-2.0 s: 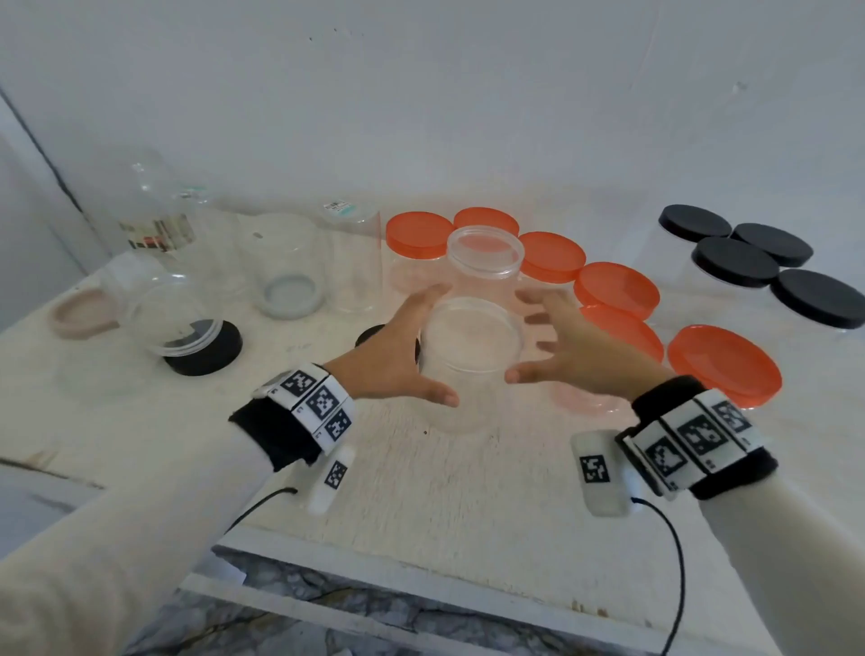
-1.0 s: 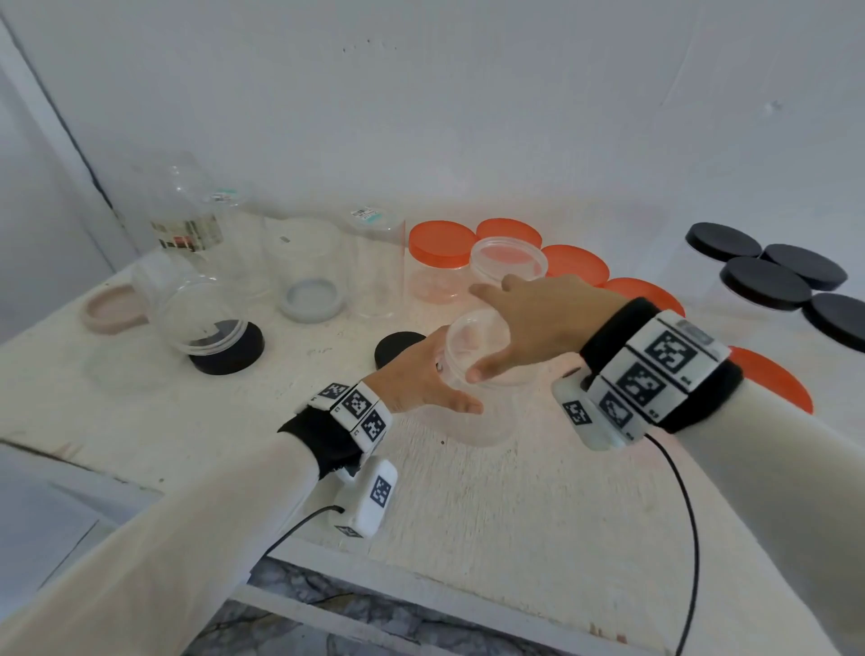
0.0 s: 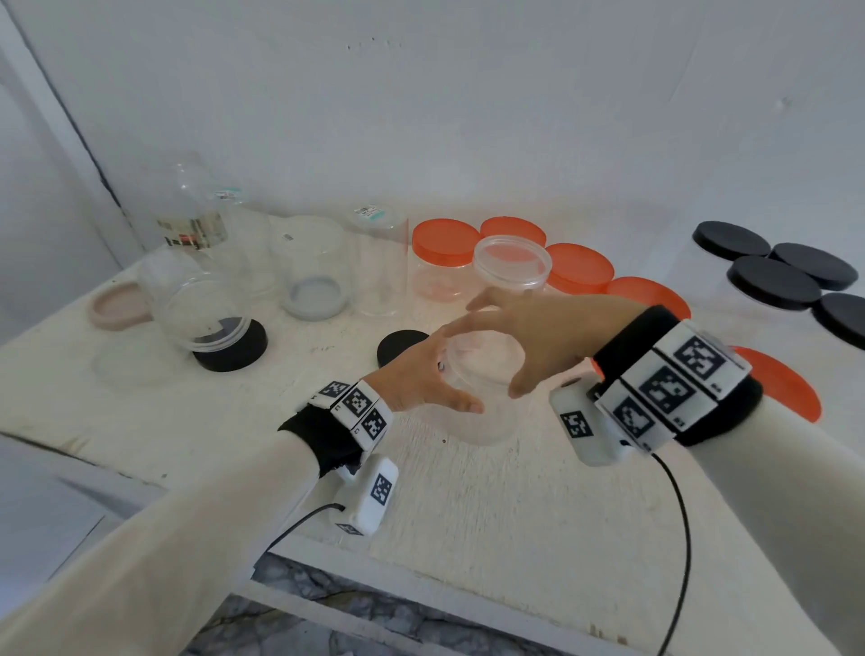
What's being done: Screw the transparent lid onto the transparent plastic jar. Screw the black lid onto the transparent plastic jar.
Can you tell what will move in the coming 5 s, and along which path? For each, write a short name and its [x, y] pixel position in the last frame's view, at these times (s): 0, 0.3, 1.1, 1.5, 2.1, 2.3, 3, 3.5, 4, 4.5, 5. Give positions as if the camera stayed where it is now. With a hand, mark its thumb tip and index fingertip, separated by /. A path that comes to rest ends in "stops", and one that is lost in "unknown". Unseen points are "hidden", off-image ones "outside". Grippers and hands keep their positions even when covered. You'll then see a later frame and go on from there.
transparent lid: [485, 354] [488, 348] [491, 347] [511, 336] [552, 316] [558, 315] [557, 321] [556, 314] [568, 311] stops
wide transparent plastic jar: [481, 400] [482, 402] [485, 402] [505, 387] [547, 369] [554, 368] [546, 372] [543, 365] hidden hidden hidden
black lid: [403, 349] [403, 349] [403, 349] [403, 349] [403, 349] [403, 349] [418, 357] [411, 348] [315, 268] [250, 235] [261, 238]
tall transparent plastic jar: [378, 262] [378, 262] [378, 262] [378, 262] [378, 262] [378, 262] [378, 262] [378, 262] [378, 262] [378, 262] [366, 278]
clear jar with orange lid: [638, 374] [638, 374] [638, 374] [628, 383] [647, 403] [650, 404] [632, 390] stops
left hand: [489, 412]/[489, 322] [489, 409]/[480, 328] [488, 412]/[472, 330] [502, 388]/[478, 319] [540, 363]/[508, 314] [547, 361]/[515, 313] [429, 391]/[431, 330] [421, 375]/[422, 323] [330, 299]/[318, 231] [266, 269]/[253, 200] [274, 274]/[267, 203]
right hand: [508, 396]/[441, 327] [483, 393]/[446, 317] [471, 386]/[474, 307] [595, 353]/[605, 321] [624, 414]/[633, 354] [626, 416]/[636, 358] [544, 369]/[557, 296] [520, 357]/[530, 299] [388, 269]/[390, 224] [350, 254]/[343, 193] [371, 297]/[355, 219]

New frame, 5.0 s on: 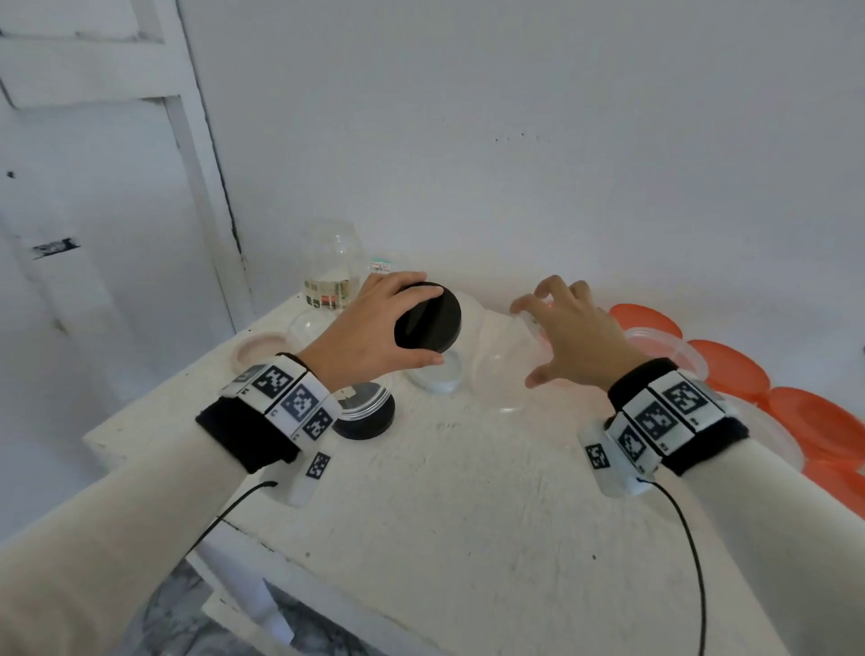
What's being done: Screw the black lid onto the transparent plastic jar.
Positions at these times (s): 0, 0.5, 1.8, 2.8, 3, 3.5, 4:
black lid: [427, 318] [446, 327] [525, 346] [563, 362] [562, 362] [555, 365] [556, 371]
tall transparent plastic jar: [508, 361] [523, 393] [560, 413] [544, 423] [543, 424] [539, 426] [538, 429]
left hand: [447, 358]/[442, 286] [460, 365]/[461, 292] [538, 383]/[538, 321] [568, 419]/[538, 311] [567, 434]/[519, 336] [576, 432]/[546, 365] [550, 432]/[551, 364]
right hand: [523, 385]/[511, 304] [539, 437]/[552, 355] [539, 438]/[567, 398] [593, 426]/[607, 347] [576, 390]/[581, 312] [576, 409]/[512, 337] [584, 411]/[506, 359]

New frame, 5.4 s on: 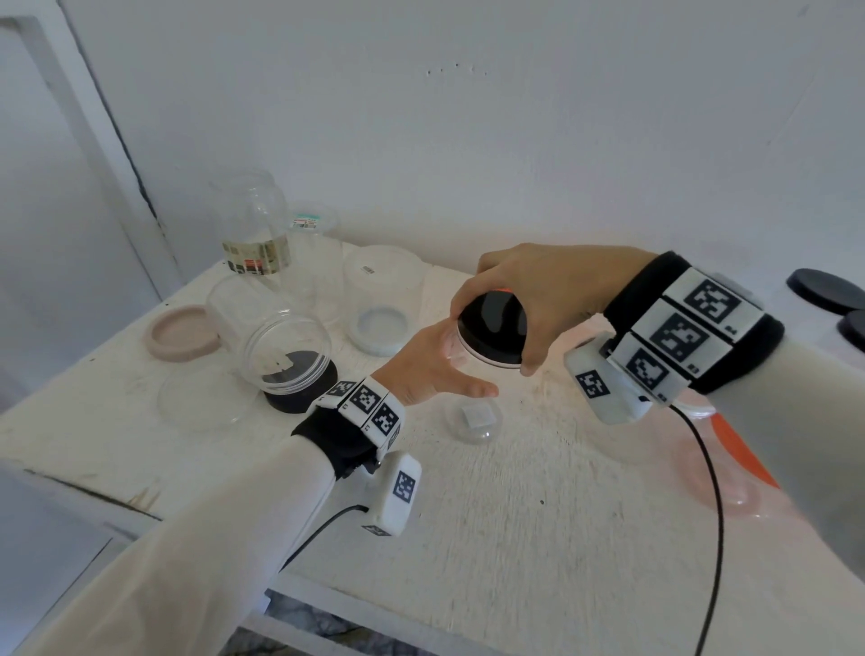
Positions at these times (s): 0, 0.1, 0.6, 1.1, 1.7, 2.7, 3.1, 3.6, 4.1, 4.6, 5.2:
black lid: [495, 326] [494, 328] [501, 327] [495, 327] [497, 333] [498, 333] [501, 333] [503, 334] [507, 340] stops
tall transparent plastic jar: [481, 387] [481, 389] [486, 388] [481, 391] [485, 396] [487, 399] [487, 397] [489, 398] [493, 404] stops
left hand: [493, 389]/[499, 320] [495, 391]/[498, 321] [512, 392]/[499, 324] [503, 394]/[494, 316] [505, 395]/[504, 319] [506, 400]/[506, 323] [495, 397]/[500, 332] [495, 396]/[502, 330] [510, 412]/[510, 341] [520, 410]/[513, 333] [518, 408]/[508, 339]
right hand: [518, 377]/[450, 319] [516, 379]/[449, 320] [481, 369]/[460, 298] [493, 373]/[451, 308] [512, 381]/[447, 322] [514, 381]/[449, 327] [476, 376]/[464, 314] [470, 372]/[463, 302] [487, 387]/[462, 325] [513, 394]/[456, 319] [475, 379]/[474, 317]

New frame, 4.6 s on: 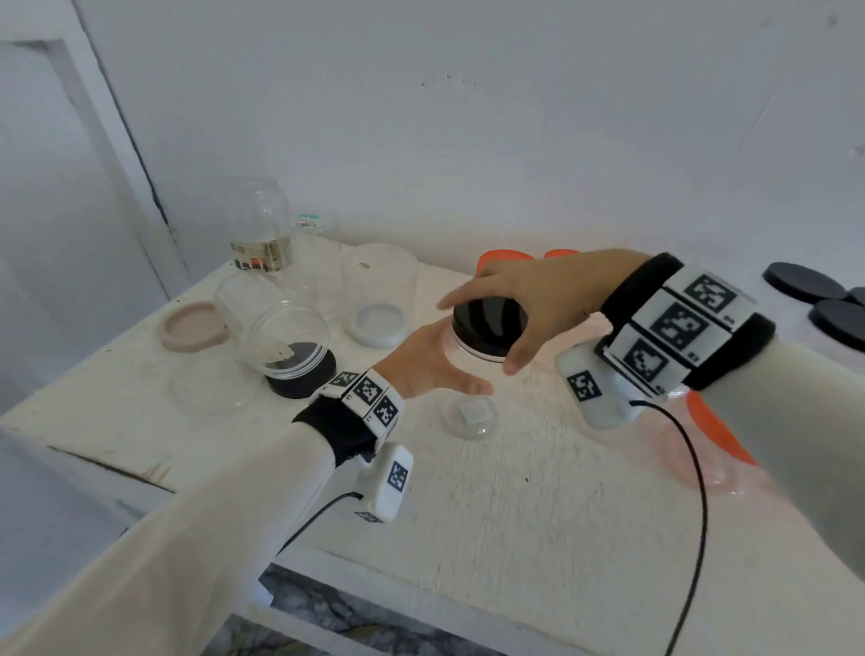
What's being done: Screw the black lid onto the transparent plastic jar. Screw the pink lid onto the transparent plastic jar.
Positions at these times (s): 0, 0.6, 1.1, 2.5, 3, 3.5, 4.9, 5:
black lid: [492, 323] [494, 325] [495, 327] [508, 340] [495, 342] [499, 345] [729, 460] [788, 481]
tall transparent plastic jar: [478, 383] [480, 385] [481, 388] [487, 402] [482, 404] [484, 406] [707, 526] [764, 549]
left hand: [501, 388]/[497, 320] [501, 388]/[492, 325] [497, 399]/[501, 330] [511, 407]/[504, 333] [504, 411]/[501, 339] [505, 407]/[502, 339] [604, 412]/[609, 366] [662, 406]/[665, 370]
right hand: [493, 371]/[442, 305] [458, 358]/[459, 304] [498, 372]/[451, 314] [467, 283]/[517, 314] [487, 394]/[452, 328] [460, 368]/[478, 320] [729, 511]/[664, 398] [786, 537]/[721, 416]

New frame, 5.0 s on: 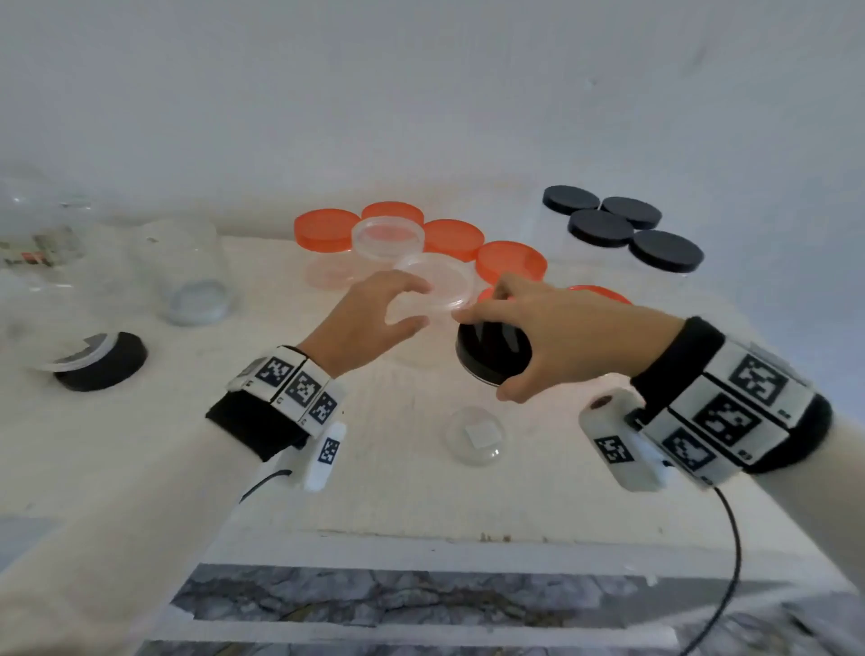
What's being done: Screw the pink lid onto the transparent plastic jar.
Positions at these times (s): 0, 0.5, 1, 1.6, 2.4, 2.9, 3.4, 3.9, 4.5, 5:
black lid: [495, 348] [680, 341] [706, 296] [701, 287] hidden hidden hidden hidden hidden hidden
tall transparent plastic jar: [482, 406] [658, 395] [682, 351] [676, 341] hidden hidden hidden hidden hidden hidden
transparent plastic jar with label: [51, 319] [51, 319] [51, 319] [51, 319] [51, 319] [51, 319] [48, 307] [9, 250] [105, 278] [130, 291]
left hand: [425, 316]/[428, 284] [575, 335]/[574, 304] [577, 342]/[587, 301] [578, 344]/[589, 299] [221, 319]/[233, 298] [34, 382]/[18, 264] [41, 346]/[29, 254] outside [22, 334]/[8, 289] [9, 345]/outside
right hand: [492, 391]/[450, 309] [669, 383]/[646, 296] [694, 335]/[693, 272] [685, 333]/[700, 290] [327, 290]/[335, 282] [87, 354]/[81, 272] [69, 345]/[64, 257] outside/[18, 196] [79, 315]/[125, 239] [105, 326]/[150, 252]

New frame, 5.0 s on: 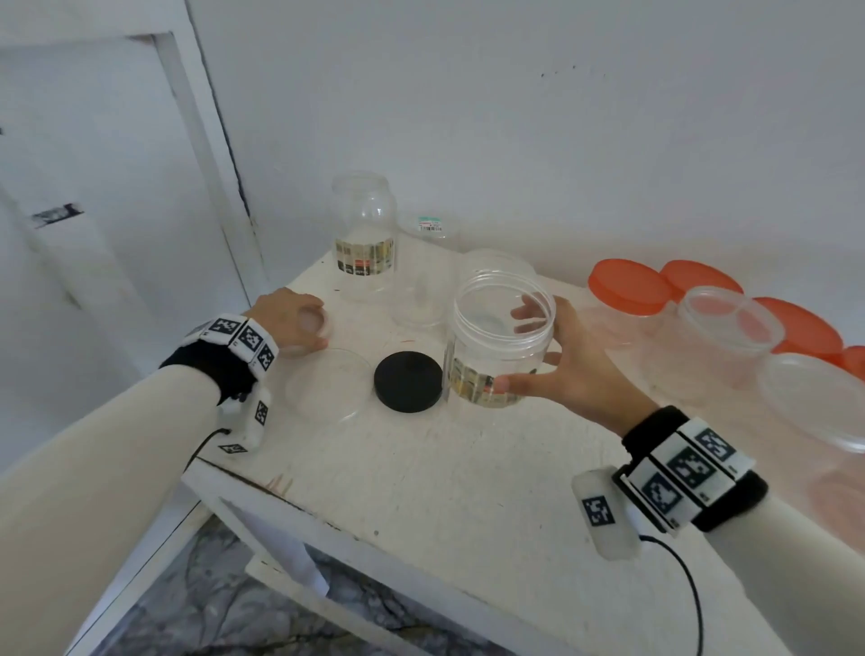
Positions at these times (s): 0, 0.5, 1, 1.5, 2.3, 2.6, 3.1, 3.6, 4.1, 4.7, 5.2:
transparent plastic jar with label: [497, 341] [520, 347] [524, 361] [524, 363] [522, 365] [518, 367] [517, 367] [519, 370] [517, 370] [519, 373] [525, 372]
pink lid: [305, 322] [444, 256] [555, 302] [557, 312] [537, 307] [532, 310] [531, 314] [537, 317] [534, 316] [538, 320] [545, 316]
left hand: [327, 341]/[317, 301] [464, 288]/[460, 222] [568, 341]/[580, 278] [565, 349]/[584, 293] [542, 375]/[516, 293] [527, 380]/[525, 297] [530, 374]/[535, 307] [525, 380]/[532, 298] [534, 375]/[529, 299] [525, 378]/[534, 308] [533, 381]/[515, 302]
right hand: [495, 384]/[517, 301] [516, 389]/[543, 312] [520, 389]/[559, 316] [519, 391]/[559, 316] [522, 352]/[492, 260] [546, 361]/[474, 281] [551, 368]/[475, 302] [487, 329]/[501, 267] [528, 358]/[475, 284] [512, 356]/[473, 287] [544, 364]/[553, 267]

